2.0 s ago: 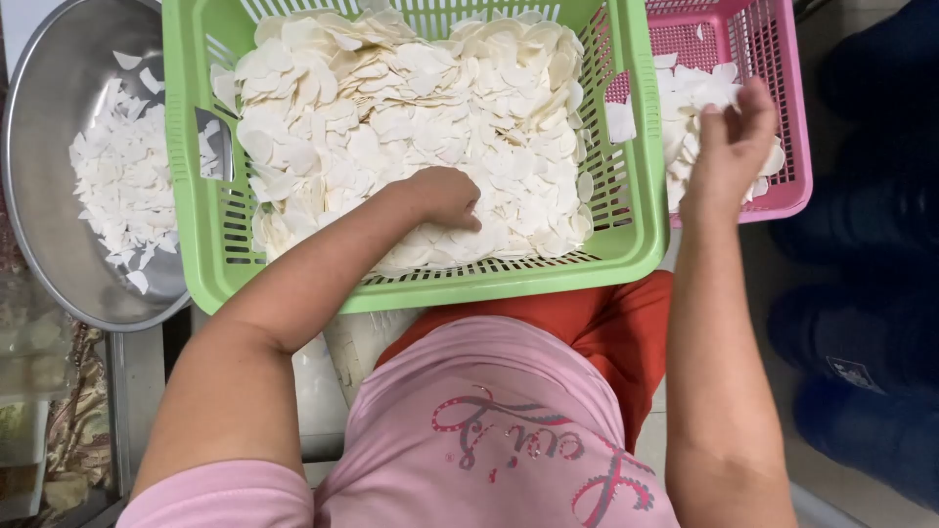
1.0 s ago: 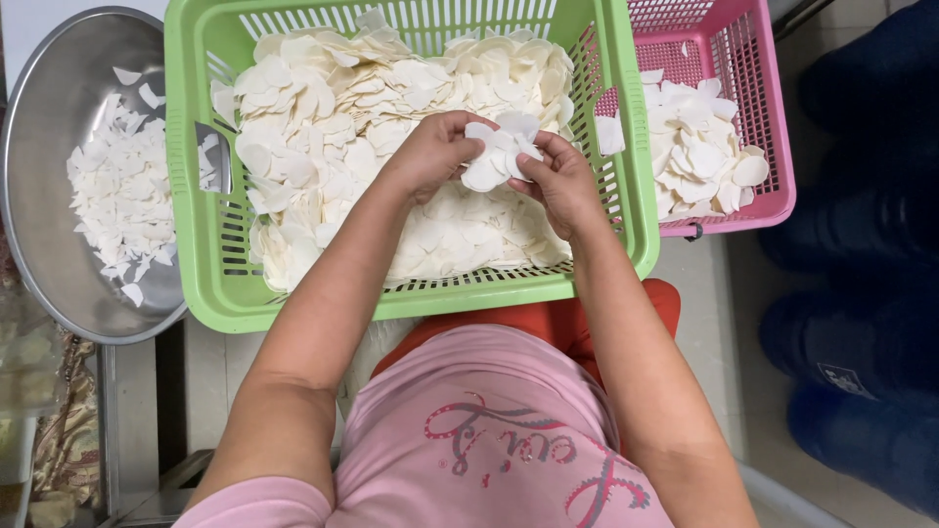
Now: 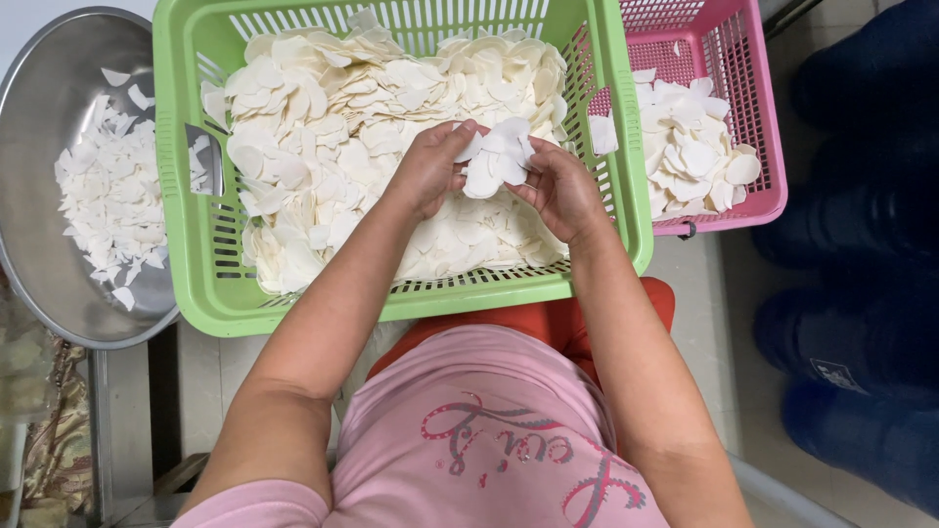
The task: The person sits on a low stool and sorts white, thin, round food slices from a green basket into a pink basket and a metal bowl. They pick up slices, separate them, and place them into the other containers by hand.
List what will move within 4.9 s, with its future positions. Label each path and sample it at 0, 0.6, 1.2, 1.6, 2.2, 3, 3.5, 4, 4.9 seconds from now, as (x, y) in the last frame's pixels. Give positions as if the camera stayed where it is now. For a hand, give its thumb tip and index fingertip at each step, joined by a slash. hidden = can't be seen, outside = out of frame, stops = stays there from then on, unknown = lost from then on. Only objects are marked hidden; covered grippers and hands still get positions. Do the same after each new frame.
bunch of white slices: (496, 157) (491, 164) (501, 169) (497, 164) (488, 161) (505, 167) (534, 109) hidden hidden
small white slice fragment: hidden hidden hidden (537, 149) (545, 152) (548, 147) (549, 151) (521, 160) (471, 176)
left hand: (474, 124)/(485, 133) (504, 147)/(492, 150) (491, 151)/(493, 148) (500, 171)/(492, 145) (491, 148)/(486, 139) (517, 157)/(500, 147) (549, 94)/(533, 69) (704, 102)/(720, 67) (492, 131)/(496, 140)
right hand: (532, 159)/(517, 139) (513, 151)/(509, 147) (538, 144)/(530, 146) (517, 162)/(524, 145) (520, 162)/(530, 139) (558, 142)/(535, 121) (559, 135)/(541, 126) (563, 138)/(557, 142) (536, 152)/(542, 136)

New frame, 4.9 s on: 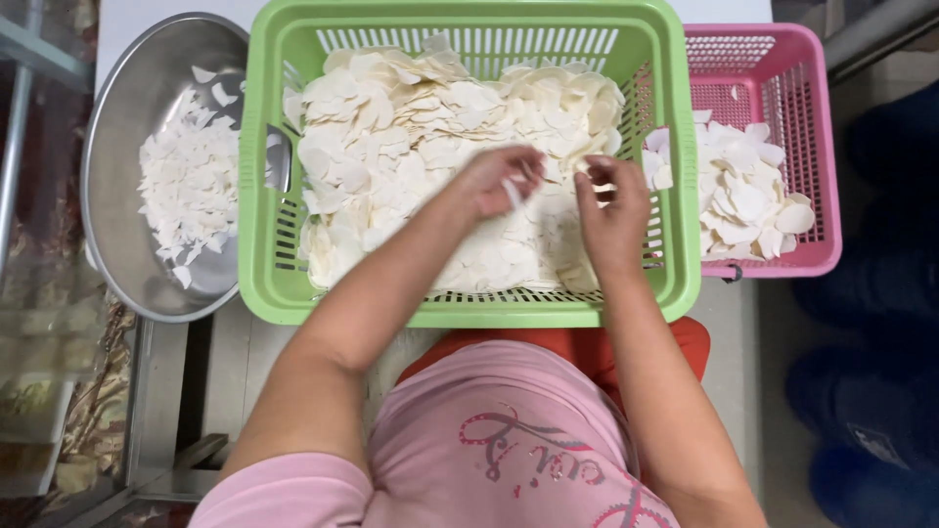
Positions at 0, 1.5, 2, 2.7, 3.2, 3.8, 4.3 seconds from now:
left hand: (537, 151)/(540, 159) (384, 236)/(404, 236) (470, 214)/(471, 211) (496, 196)/(495, 196) (540, 202)/(543, 203) (541, 195)/(547, 196) (549, 229)/(551, 228)
right hand: (579, 174)/(587, 159) (580, 173)/(581, 155) (598, 165)/(602, 149) (613, 161)/(618, 147) (619, 161)/(624, 149) stops

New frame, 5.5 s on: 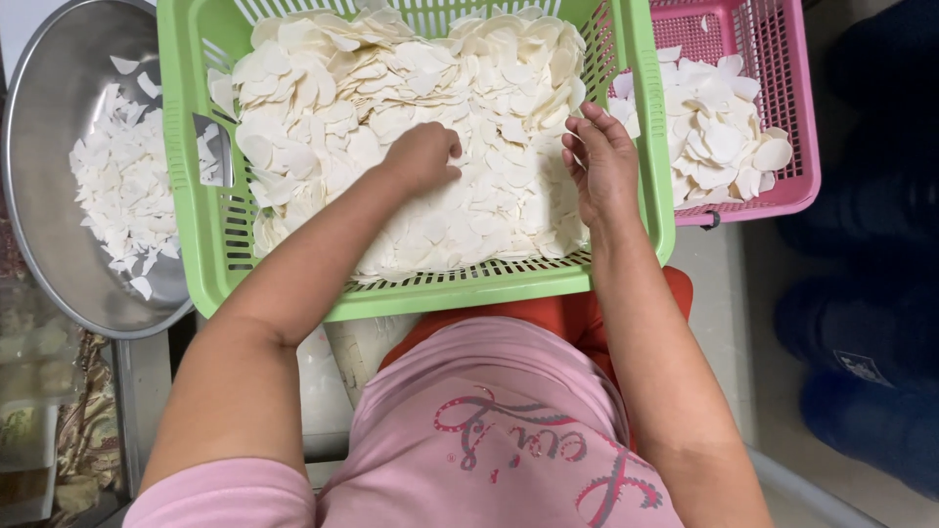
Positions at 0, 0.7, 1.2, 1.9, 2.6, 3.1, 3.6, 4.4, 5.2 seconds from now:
broken white slice pieces: hidden hidden hidden hidden hidden hidden hidden (455, 148) (506, 189)
left hand: (453, 171)/(453, 156) (274, 90)/(281, 59) (324, 118)/(340, 98) (421, 153)/(423, 152) (437, 128)/(437, 127) (490, 130)/(475, 127) (468, 129)/(466, 126) (471, 134)/(480, 131) (504, 200)/(503, 192)

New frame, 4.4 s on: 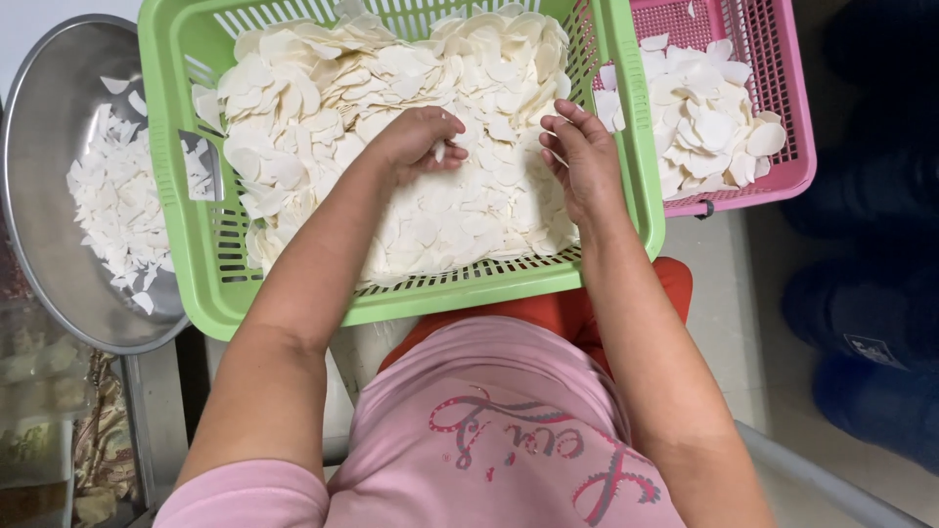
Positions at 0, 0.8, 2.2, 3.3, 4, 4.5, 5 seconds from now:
broken white slice pieces: (440, 150) (496, 188) (192, 81) hidden hidden hidden hidden
bunch of white slices: hidden hidden hidden hidden hidden (495, 191) (493, 133)
left hand: (455, 135)/(464, 132) (494, 200)/(493, 191) (201, 102)/(198, 74) (432, 171)/(440, 143) (437, 153)/(436, 141) (422, 132)/(425, 122) (459, 104)/(468, 99)
right hand: (556, 121)/(559, 106) (557, 123)/(560, 107) (502, 202)/(485, 200) (483, 238)/(493, 216) (481, 237)/(490, 217) (508, 196)/(512, 173) (542, 146)/(529, 123)

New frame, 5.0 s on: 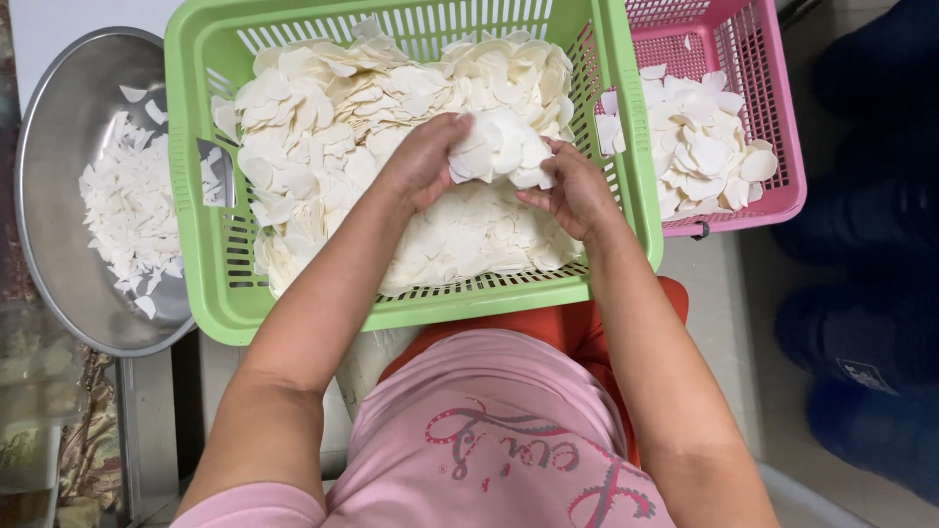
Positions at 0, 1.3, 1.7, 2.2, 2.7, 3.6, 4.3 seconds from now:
bunch of white slices: (500, 150) (555, 151) (538, 166) (533, 162) (529, 168) (525, 148) (540, 154)
left hand: (469, 121)/(477, 117) (491, 213)/(488, 183) (538, 137)/(520, 131) (495, 135)/(506, 121) (514, 141)/(506, 138) (495, 151)/(496, 127) (532, 122)/(525, 107)
right hand: (547, 164)/(535, 141) (567, 140)/(559, 131) (546, 156)/(549, 132) (546, 152)/(547, 141) (546, 154)/(534, 143) (549, 165)/(542, 128) (576, 130)/(545, 131)

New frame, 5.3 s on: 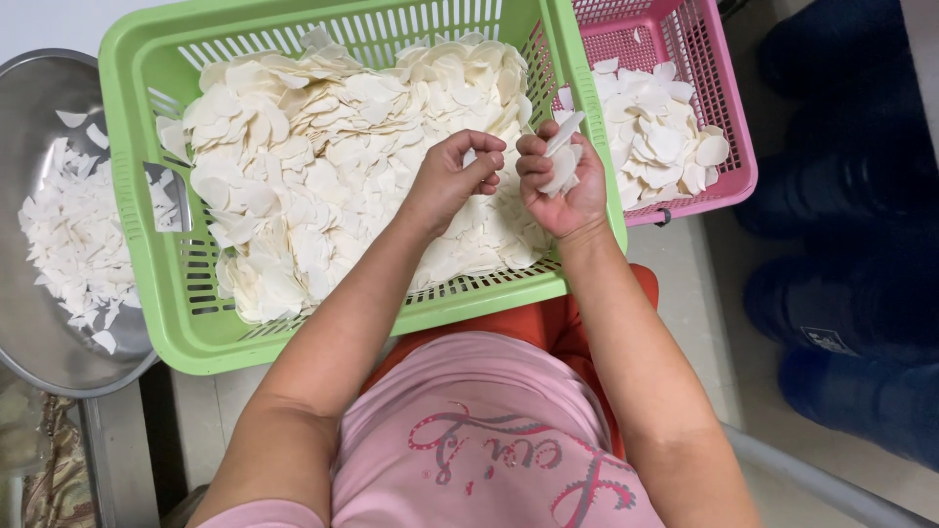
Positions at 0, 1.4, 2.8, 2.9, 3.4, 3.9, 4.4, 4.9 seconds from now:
bunch of white slices: hidden hidden (469, 156) (470, 156) (473, 159) (485, 151) (636, 87) hidden
left hand: (500, 157)/(502, 147) (303, 155)/(323, 105) (439, 134)/(448, 126) (450, 153)/(452, 129) (459, 172)/(458, 133) (489, 152)/(475, 123) (457, 168)/(468, 160) (462, 228)/(459, 206)
right hand: (566, 133)/(551, 128) (543, 116)/(537, 103) (490, 153)/(500, 141) (489, 159)/(500, 136) (497, 168)/(500, 121) (494, 155)/(494, 129) (623, 100)/(635, 76) (683, 118)/(721, 92)

